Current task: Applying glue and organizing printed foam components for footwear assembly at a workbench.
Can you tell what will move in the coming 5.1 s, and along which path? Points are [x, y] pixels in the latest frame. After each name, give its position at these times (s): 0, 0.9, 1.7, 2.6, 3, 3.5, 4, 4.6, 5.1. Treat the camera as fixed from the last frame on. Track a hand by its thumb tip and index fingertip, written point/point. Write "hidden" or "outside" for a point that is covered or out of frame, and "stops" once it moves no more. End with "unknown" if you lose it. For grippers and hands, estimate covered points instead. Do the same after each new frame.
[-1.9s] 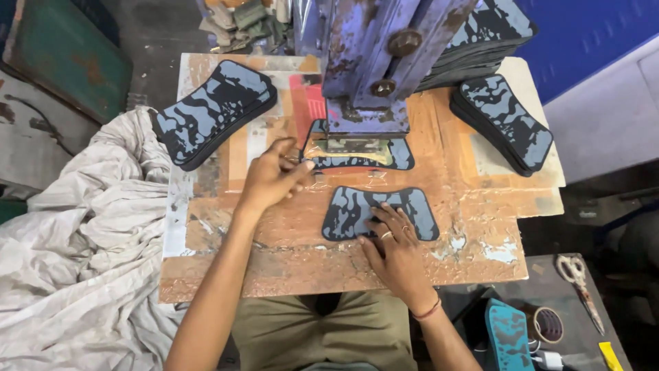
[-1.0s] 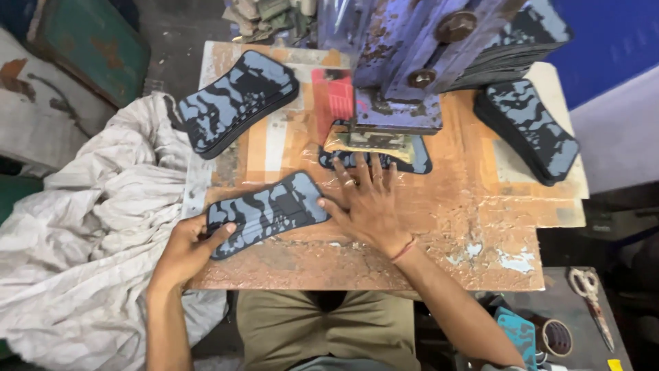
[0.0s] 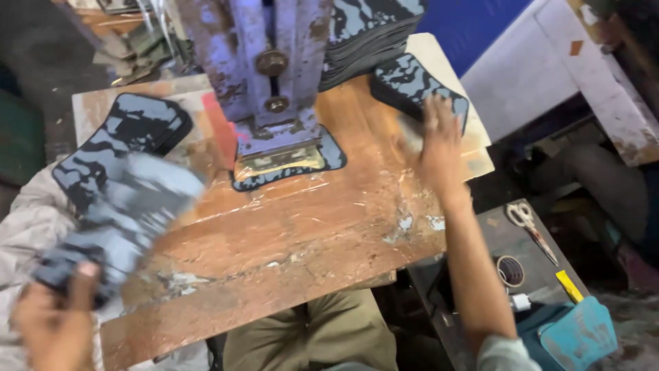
black and blue camouflage foam piece: [122, 227] [112, 164] stops
black and blue camouflage foam piece: [288, 165] [286, 171] [198, 272] [199, 269] [193, 271] [188, 266] stops
black and blue camouflage foam piece: [420, 91] [321, 220] [274, 177] [280, 175] [280, 178] [282, 171] stops
left hand: [98, 266]/[91, 261] [236, 195]/[224, 174] [162, 295]/[163, 291] [163, 291]/[166, 282] [185, 257]/[155, 234] [253, 222]/[242, 198] [253, 222]/[242, 198] [254, 222]/[242, 199] [266, 223]/[254, 198]
right hand: [394, 144]/[423, 106] [320, 247]/[326, 237] [247, 239]/[248, 191] [278, 214]/[277, 200] [343, 170]/[340, 152] [328, 173]/[328, 157] [327, 174]/[328, 156] [327, 174]/[329, 157] [337, 163]/[333, 149]

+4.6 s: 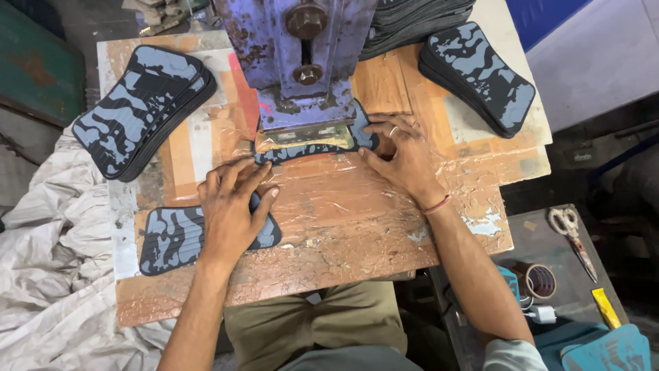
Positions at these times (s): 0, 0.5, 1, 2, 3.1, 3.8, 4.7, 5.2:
black and blue camouflage foam piece: [206, 234] [206, 234] [206, 234] [217, 231] [121, 129] stops
left hand: [277, 194]/[268, 168] [290, 196]/[280, 168] [324, 178]/[313, 162] [220, 235]/[201, 206] [311, 192]/[308, 170] [327, 171]/[328, 147] [313, 161]/[317, 145] [327, 177]/[325, 163]
right hand: [363, 151]/[368, 132] [376, 140]/[373, 124] [387, 137]/[385, 129] [358, 163]/[360, 159] [377, 186]/[377, 180] [348, 172]/[355, 159] [356, 162]/[358, 156] [364, 156]/[364, 148]

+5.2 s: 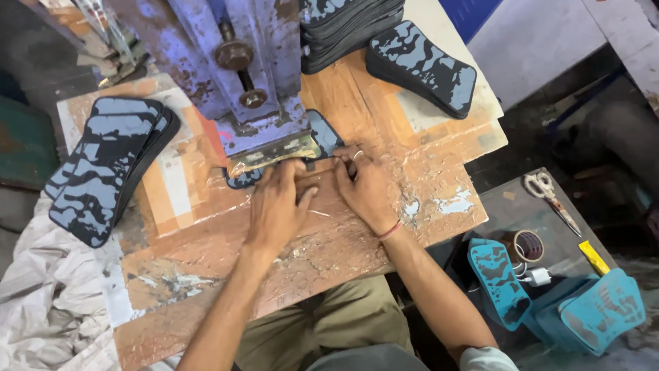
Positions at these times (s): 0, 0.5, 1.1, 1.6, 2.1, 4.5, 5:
small grey foam square: [310, 166] [310, 167] hidden hidden hidden [329, 195] [329, 195]
left hand: [308, 186]/[303, 173] [296, 253]/[299, 245] [291, 243]/[282, 228] [307, 188]/[311, 163] [305, 187]/[307, 158] unknown
right hand: [338, 161]/[337, 153] [319, 174]/[323, 166] [334, 165]/[341, 169] [328, 179]/[325, 171] [324, 172]/[330, 161] [324, 323]/[319, 320] [322, 317]/[298, 276]

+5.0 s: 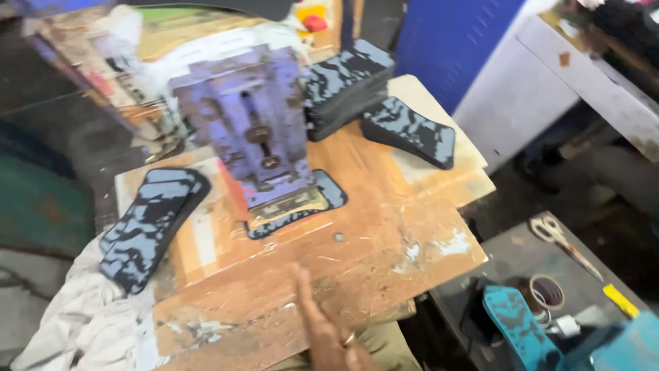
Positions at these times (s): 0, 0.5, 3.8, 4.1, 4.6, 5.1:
yellow glue tube: [621, 301] hidden [589, 291] [589, 239] [332, 260] [315, 256]
left hand: [326, 358]/[312, 320] [367, 355]/[373, 338] [322, 335]/[314, 320] [327, 319]/[319, 303] [313, 302]/[315, 292] [313, 299]/[311, 293]
right hand: [334, 349]/[312, 313] [400, 331]/[384, 269] [582, 298]/[597, 301] [617, 249]/[611, 251] [365, 247]/[362, 244] [350, 262]/[352, 245]

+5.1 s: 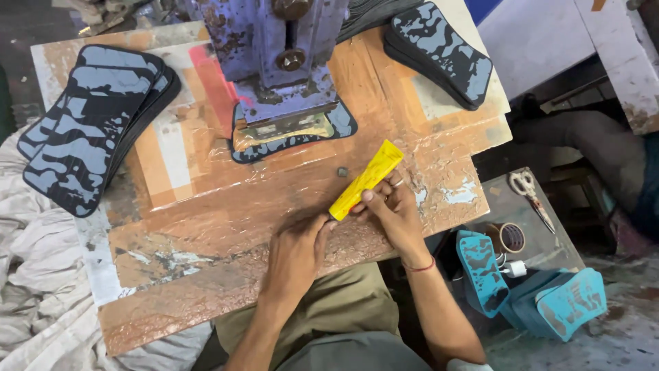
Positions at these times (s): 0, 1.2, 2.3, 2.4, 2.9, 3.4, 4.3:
yellow glue tube: [366, 180] [386, 198] [404, 158] stops
small black tube cap: hidden hidden [328, 218] [330, 218] [335, 214] [327, 178] hidden
left hand: [329, 225]/[326, 218] [336, 222]/[334, 222] [328, 223]/[331, 230] [331, 224]/[330, 230] [336, 221]/[336, 207] [334, 192]/[326, 157] [337, 177]/[337, 166]
right hand: [371, 190]/[372, 172] [372, 212]/[373, 191] [385, 166]/[388, 154] stops

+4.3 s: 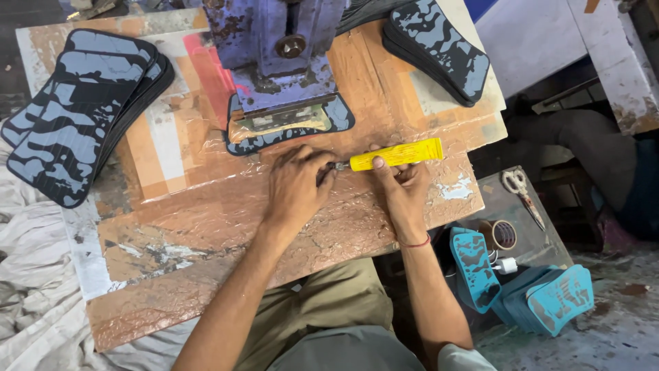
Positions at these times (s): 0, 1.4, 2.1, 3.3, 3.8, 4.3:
yellow glue tube: [396, 155] [402, 166] [389, 176] [375, 183] [371, 188] [369, 192]
small black tube cap: hidden [340, 170] [335, 181] hidden [319, 211] [316, 211]
left hand: [332, 174]/[332, 162] [337, 180]/[336, 169] [337, 190]/[340, 172] [330, 213]/[327, 204] [324, 215]/[318, 204] [320, 218]/[318, 209]
right hand: [377, 161]/[386, 148] [394, 165]/[396, 157] [377, 177]/[389, 155] [360, 191]/[364, 175] [355, 195]/[359, 179] [351, 200]/[352, 187]

